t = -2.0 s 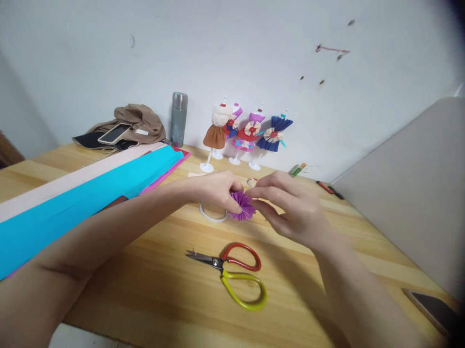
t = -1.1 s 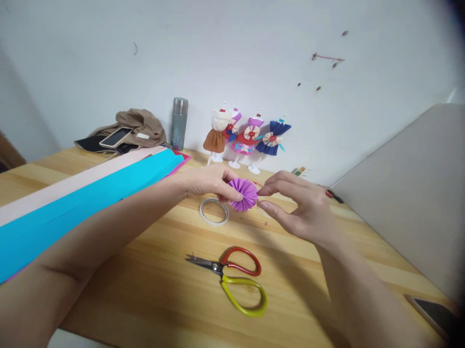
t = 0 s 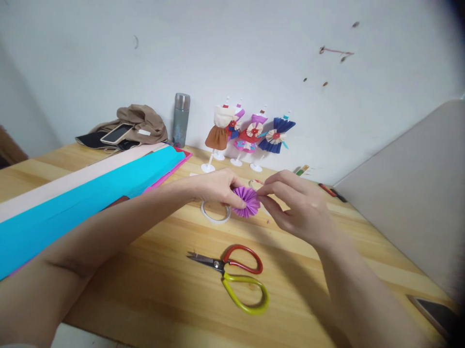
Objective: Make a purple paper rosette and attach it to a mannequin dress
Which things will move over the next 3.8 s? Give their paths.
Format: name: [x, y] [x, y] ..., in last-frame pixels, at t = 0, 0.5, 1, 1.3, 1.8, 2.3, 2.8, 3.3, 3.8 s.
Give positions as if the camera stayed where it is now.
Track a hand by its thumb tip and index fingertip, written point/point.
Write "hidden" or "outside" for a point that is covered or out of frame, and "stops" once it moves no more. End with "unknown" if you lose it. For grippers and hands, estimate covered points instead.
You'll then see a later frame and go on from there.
purple paper rosette: [246, 201] [244, 202] [255, 182] [257, 176] [251, 182] [252, 184] [256, 177] [247, 191] [249, 190]
left hand: [245, 210]/[246, 212] [248, 215]/[247, 214] [252, 200]/[261, 187] [259, 192]/[256, 188] [262, 185]/[259, 183] [259, 190]/[260, 186] [257, 188]/[259, 181] [252, 200]/[256, 204] [251, 206]/[258, 202]
right hand: [262, 194]/[259, 199] [255, 200]/[248, 203] [270, 183]/[267, 188] [271, 180]/[269, 187] [265, 183]/[265, 187] [260, 183]/[264, 188] [261, 180]/[267, 184] [251, 185]/[257, 190] [255, 182]/[261, 189]

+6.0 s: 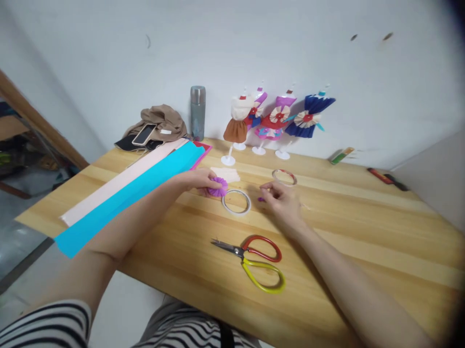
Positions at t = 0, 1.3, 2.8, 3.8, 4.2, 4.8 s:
purple paper rosette: [217, 187] [221, 194] [211, 198] stops
left hand: [225, 189]/[220, 191] [214, 199]/[214, 200] [171, 166]/[172, 169] [176, 171]/[180, 174] [160, 158]/[162, 162] [179, 175]/[177, 174]

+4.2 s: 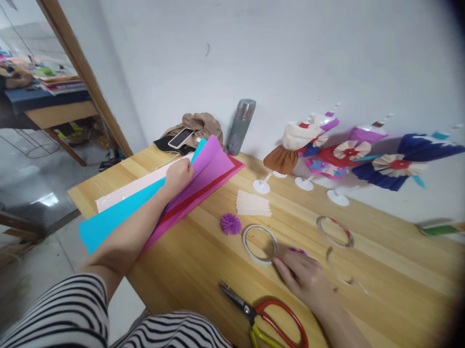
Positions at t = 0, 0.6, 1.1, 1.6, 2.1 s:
red crepe paper sheet: [200, 194] [200, 194] [203, 168] [236, 164] hidden
left hand: [189, 166]/[189, 170] [203, 187]/[201, 185] [191, 174]/[190, 178] [206, 197]/[200, 191] [189, 177]/[185, 183]

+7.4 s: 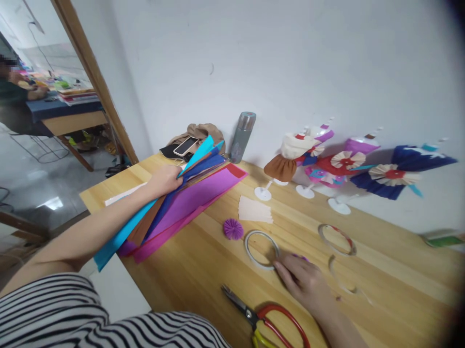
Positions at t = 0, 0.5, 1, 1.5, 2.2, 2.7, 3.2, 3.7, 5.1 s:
stack of colored crepe paper strips: [158, 198] [161, 217] [162, 221] [155, 197] [161, 222] [151, 192] [160, 183] [157, 190] [170, 208]
left hand: [181, 178]/[180, 180] [191, 199]/[190, 198] [193, 204]/[190, 199] [179, 175]/[179, 175] [194, 201]/[192, 196] [176, 172]/[178, 169] [186, 164]/[188, 161] [183, 181]/[182, 175] [198, 199]/[198, 180]

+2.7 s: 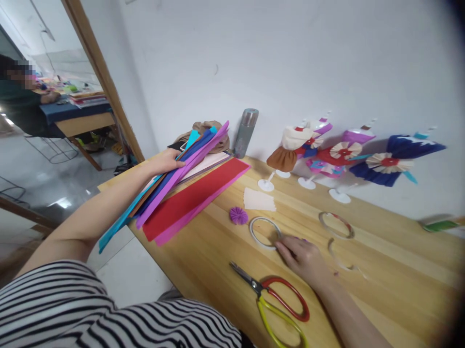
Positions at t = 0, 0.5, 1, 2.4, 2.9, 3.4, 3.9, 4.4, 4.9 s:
stack of colored crepe paper strips: [163, 184] [171, 176] [168, 183] [180, 199] [179, 188] [180, 189] [185, 185] [182, 181] [181, 182]
red crepe paper sheet: [195, 197] [195, 197] [195, 197] [195, 197] [195, 197] [195, 197] [195, 197] [143, 210] [142, 226]
left hand: [186, 165]/[187, 163] [195, 158]/[196, 155] [191, 174]/[190, 169] [205, 190]/[205, 173] [195, 170]/[195, 171] [212, 200]/[208, 183] [208, 190]/[206, 189] [196, 170]/[193, 171] [195, 171]/[190, 175]

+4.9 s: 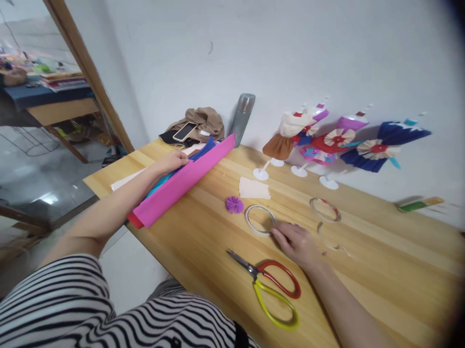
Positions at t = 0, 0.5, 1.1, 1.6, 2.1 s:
stack of colored crepe paper strips: [174, 173] [170, 190] [165, 183] [166, 188] [166, 193]
red crepe paper sheet: [135, 219] [192, 201] [194, 199] [205, 162] [294, 89]
right hand: [273, 229]/[272, 236] [241, 226]/[230, 224] [202, 201]/[197, 205] [219, 169]/[217, 172] [259, 142]/[266, 146]

